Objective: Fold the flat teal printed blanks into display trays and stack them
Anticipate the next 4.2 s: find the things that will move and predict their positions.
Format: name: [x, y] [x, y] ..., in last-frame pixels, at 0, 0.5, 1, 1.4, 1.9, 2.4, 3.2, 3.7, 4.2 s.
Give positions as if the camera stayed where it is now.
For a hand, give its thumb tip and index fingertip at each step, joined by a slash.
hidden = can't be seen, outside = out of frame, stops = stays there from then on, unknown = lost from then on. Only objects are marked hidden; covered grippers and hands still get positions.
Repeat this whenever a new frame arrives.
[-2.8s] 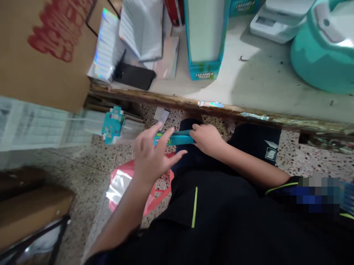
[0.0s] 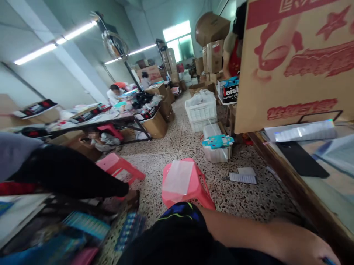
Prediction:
teal printed display tray: hidden hidden [286, 230] [290, 217] [293, 224] hidden hidden hidden hidden

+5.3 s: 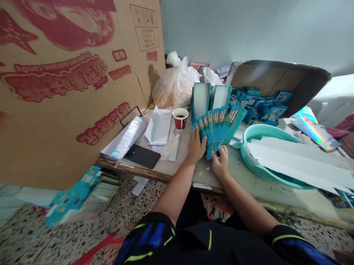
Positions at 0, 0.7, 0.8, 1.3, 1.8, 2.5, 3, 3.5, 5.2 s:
teal printed display tray: [230, 129] [222, 128] [223, 128] [222, 129] [221, 130] [219, 130] [208, 126] [216, 124] [216, 124]
stack of nested teal trays: [215, 130] [211, 129] [211, 129] [210, 129] [211, 129] [209, 129] [202, 128] [210, 125] [210, 125]
long white cardboard sheets: [299, 164] [299, 164] [299, 164] [299, 164] [299, 164] [299, 164] [299, 164] [310, 154] [174, 135]
left hand: [205, 137]/[199, 127] [203, 136]/[199, 124] [203, 136]/[199, 124] [202, 137]/[199, 124] [204, 138]/[204, 126] [205, 141]/[202, 126] [198, 132]/[195, 124] [291, 170]/[302, 166] unknown
right hand: [213, 151]/[216, 156] [206, 154]/[209, 159] [206, 154]/[209, 159] [206, 154]/[209, 159] [206, 155]/[208, 160] [205, 156]/[206, 159] [205, 157]/[201, 151] [347, 168]/outside [293, 209]/[297, 203]

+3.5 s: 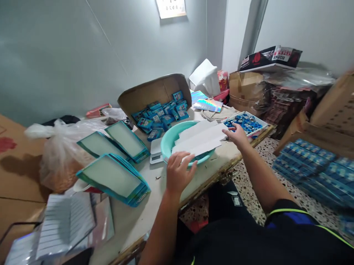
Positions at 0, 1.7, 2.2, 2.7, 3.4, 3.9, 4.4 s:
teal printed display tray: [113, 179] [113, 179] [123, 163] [145, 127] [265, 108] [240, 108] [206, 158]
stack of nested teal trays: [119, 178] [119, 178] [131, 157] [154, 119] [269, 109] [248, 104] [201, 133]
long white cardboard sheets: [200, 138] outside outside outside hidden hidden hidden
right hand: [222, 129]/[229, 125] [222, 180]/[221, 173] [224, 175]/[221, 172] [217, 179]/[225, 148] [277, 128]/[284, 118] [259, 119]/[260, 108] [223, 160]/[216, 150]

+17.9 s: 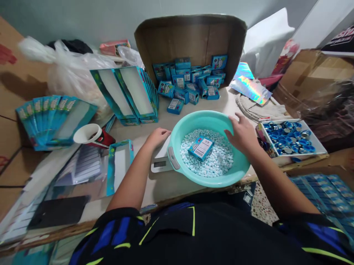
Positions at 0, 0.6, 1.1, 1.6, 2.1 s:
small teal candy box: [201, 148] [198, 146] [200, 130] [193, 125] [196, 129]
right hand: [225, 131]/[228, 118] [204, 157]/[193, 139] [202, 141]/[203, 126] [188, 172]/[183, 160] [193, 176]/[196, 173]

